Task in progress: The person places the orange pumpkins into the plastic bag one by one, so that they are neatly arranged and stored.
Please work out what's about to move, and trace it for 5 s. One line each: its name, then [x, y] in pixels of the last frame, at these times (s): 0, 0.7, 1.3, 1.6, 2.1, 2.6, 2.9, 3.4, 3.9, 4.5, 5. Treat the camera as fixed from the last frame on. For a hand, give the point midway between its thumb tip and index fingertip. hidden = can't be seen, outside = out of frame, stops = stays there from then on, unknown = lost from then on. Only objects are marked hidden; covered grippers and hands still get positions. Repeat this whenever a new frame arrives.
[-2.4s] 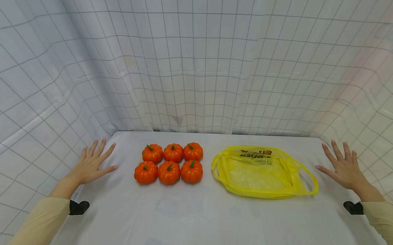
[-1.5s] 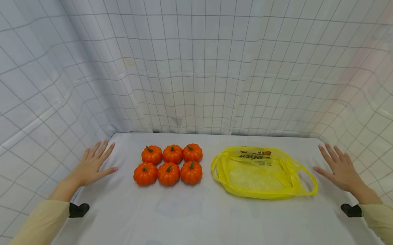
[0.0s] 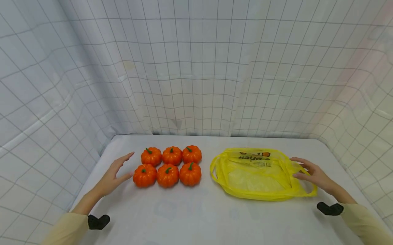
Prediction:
small orange pumpkin: [144, 176] [144, 176] [145, 175] [145, 176] [145, 176] [145, 176] [144, 176] [143, 173] [144, 164] [160, 158] [181, 155]
left hand: [128, 162] [136, 167] [138, 170] [139, 171] [139, 173] [139, 173] [139, 173] [138, 170] [139, 162] [154, 156] [176, 152]
right hand: [286, 166] [279, 169] [277, 171] [277, 172] [278, 173] [278, 172] [278, 171] stops

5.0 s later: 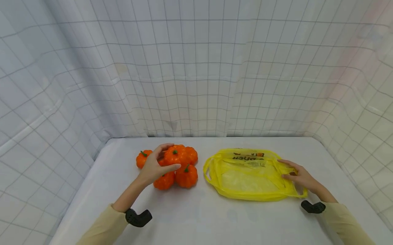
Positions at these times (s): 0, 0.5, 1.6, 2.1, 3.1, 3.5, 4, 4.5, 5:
small orange pumpkin: [176, 157] [198, 159] [236, 162] [250, 163] [266, 165] stops
left hand: [170, 154] [192, 156] [231, 158] [246, 158] [261, 161] stops

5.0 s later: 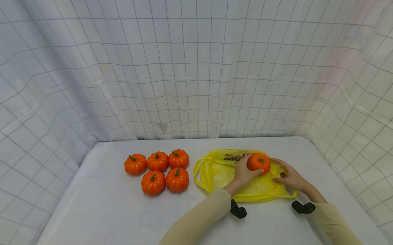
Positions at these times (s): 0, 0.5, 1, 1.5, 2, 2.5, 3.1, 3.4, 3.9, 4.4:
left hand: [251, 161] [250, 162] [248, 159] [242, 157] [229, 155] [213, 157] [183, 161] [168, 162] [143, 163] [126, 164]

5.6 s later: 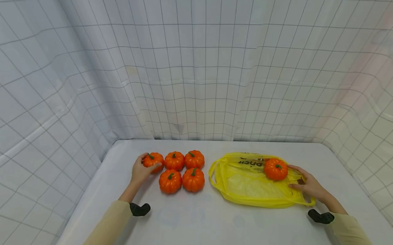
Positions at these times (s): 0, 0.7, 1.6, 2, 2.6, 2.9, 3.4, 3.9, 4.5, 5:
small orange pumpkin: [154, 162] [153, 162] [152, 165] [151, 166] [146, 167] [146, 162] [152, 155] [165, 147] [193, 153] [217, 158]
left hand: [147, 158] [147, 159] [146, 161] [145, 163] [141, 163] [140, 158] [146, 151] [159, 144] [188, 149] [212, 155]

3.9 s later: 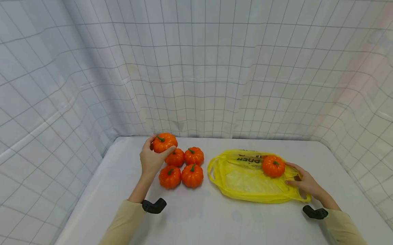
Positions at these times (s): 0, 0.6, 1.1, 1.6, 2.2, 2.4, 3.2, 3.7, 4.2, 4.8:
small orange pumpkin: [165, 144] [192, 150] [215, 155] [232, 162] [248, 164] [250, 164] stops
left hand: [159, 140] [187, 146] [210, 151] [227, 159] [244, 160] [246, 161] [247, 161] [244, 163] stops

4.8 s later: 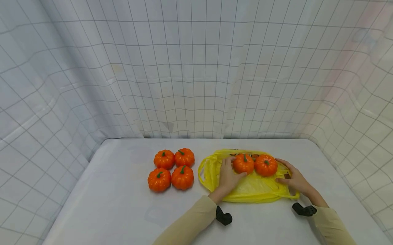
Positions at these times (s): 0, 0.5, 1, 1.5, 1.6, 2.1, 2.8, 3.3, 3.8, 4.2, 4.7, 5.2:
left hand: [235, 165] [233, 165] [225, 160] [210, 157] [206, 157] [182, 154] [159, 158] [150, 168] [153, 178] stops

